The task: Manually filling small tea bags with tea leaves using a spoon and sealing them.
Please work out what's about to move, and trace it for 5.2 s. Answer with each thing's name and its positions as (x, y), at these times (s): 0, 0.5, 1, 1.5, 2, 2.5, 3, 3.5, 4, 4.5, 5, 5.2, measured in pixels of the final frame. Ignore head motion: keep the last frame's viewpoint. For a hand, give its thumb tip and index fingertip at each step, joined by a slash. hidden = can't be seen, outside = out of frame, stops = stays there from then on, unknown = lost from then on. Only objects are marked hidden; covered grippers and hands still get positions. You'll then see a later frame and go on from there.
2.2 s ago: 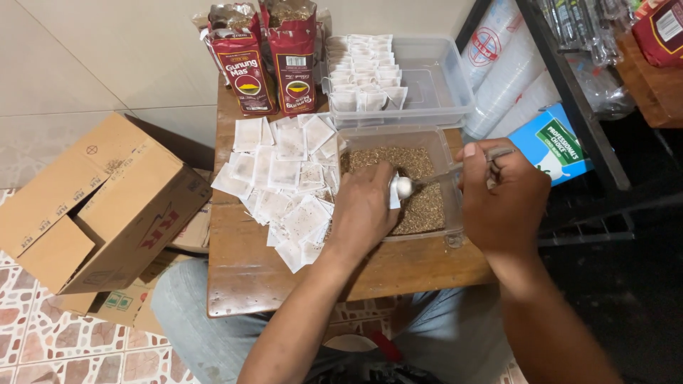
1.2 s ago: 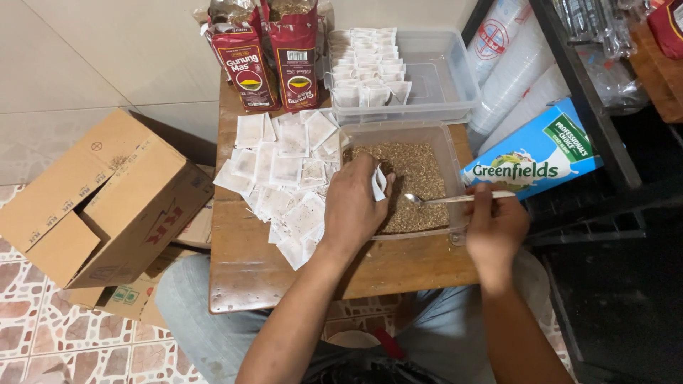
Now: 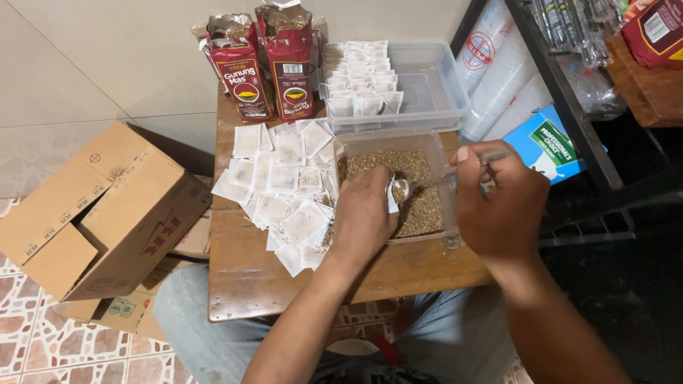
metal spoon: (440, 177) (464, 162) (450, 187) (461, 193) (473, 186) (452, 174) (437, 173) (470, 158) (455, 200) (464, 201) (466, 177) (454, 172)
small white tea bag: (393, 196) (374, 190) (375, 191) (372, 189) (379, 190) (399, 200) (397, 199) (392, 194) (376, 188) (373, 188) (395, 195) (400, 199)
left hand: (387, 207)/(389, 185) (385, 185)/(374, 180) (391, 186)/(378, 182) (383, 181)/(373, 182) (378, 194)/(376, 183) (396, 208)/(399, 186) (421, 196)/(404, 187) (414, 189)/(397, 183) (398, 184)/(381, 173) (391, 187)/(375, 175) (405, 198)/(395, 179) (409, 199)/(401, 179)
right hand: (467, 150)/(457, 162) (497, 153)/(475, 169) (472, 181)/(459, 185) (486, 185)/(469, 191) (499, 174)/(482, 181) (475, 150)/(463, 172) (453, 143)/(443, 159) (505, 135)/(483, 154) (480, 195)/(462, 204) (495, 195)/(475, 201) (503, 158)/(487, 192) (482, 149)/(466, 168)

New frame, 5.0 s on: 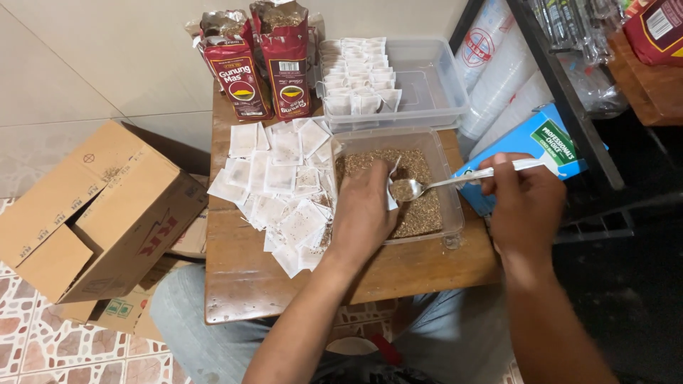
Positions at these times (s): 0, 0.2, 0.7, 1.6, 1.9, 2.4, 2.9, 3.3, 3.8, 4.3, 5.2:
metal spoon: (464, 178) (452, 174) (446, 175) (446, 212) (437, 213) stops
small white tea bag: (392, 195) (397, 200) (395, 198) (372, 173) (392, 190) (400, 185) (404, 192) (405, 193) (407, 191) (402, 194) (413, 183)
left hand: (402, 199)/(392, 179) (406, 200)/(398, 179) (404, 192)/(397, 178) (380, 179)/(375, 154) (381, 190)/(397, 156) (391, 180)/(391, 180) (388, 184)/(389, 185) (391, 185)/(391, 185) (391, 182)/(391, 183) (400, 184)/(398, 184) (414, 196)/(408, 164)
right hand: (501, 158)/(486, 193) (480, 149)/(464, 169) (469, 146)/(461, 167) (467, 201)/(484, 186) (405, 197)/(406, 190) (419, 184)/(421, 180) (423, 187)/(417, 181) (425, 189)/(418, 182) (432, 181)/(428, 178) (411, 193)/(410, 175) (429, 183)/(427, 175)

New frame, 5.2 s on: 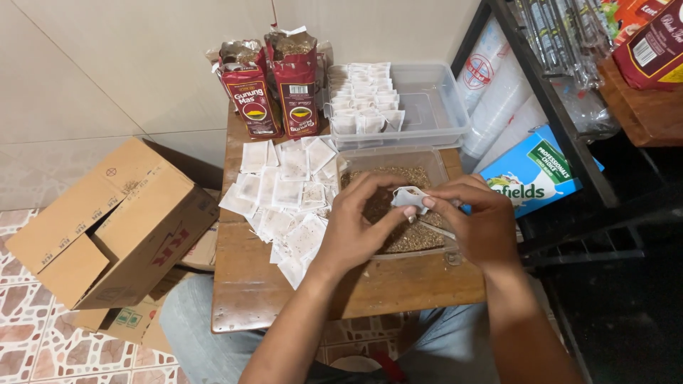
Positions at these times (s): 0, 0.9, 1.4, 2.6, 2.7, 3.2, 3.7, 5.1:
left hand: (410, 212)/(405, 182) (400, 202)/(403, 201) (404, 199)/(405, 201) (403, 196)/(405, 197) (411, 205)/(408, 200) (408, 203)/(406, 198) (418, 224)/(410, 216) (402, 197)/(405, 190)
right hand: (426, 199)/(424, 192) (422, 205)/(417, 204) (418, 198)/(413, 202) (420, 200)/(420, 195) (417, 200)/(415, 195) (418, 197)/(413, 194) (426, 194)/(422, 189) (417, 194)/(417, 189)

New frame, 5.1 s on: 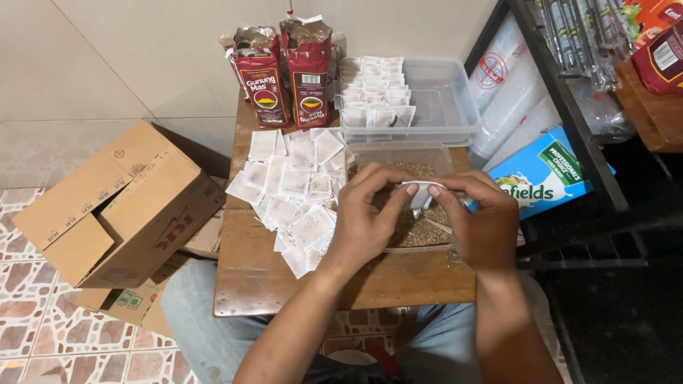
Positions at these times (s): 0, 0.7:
left hand: (414, 188)/(417, 182) (423, 195)/(417, 196)

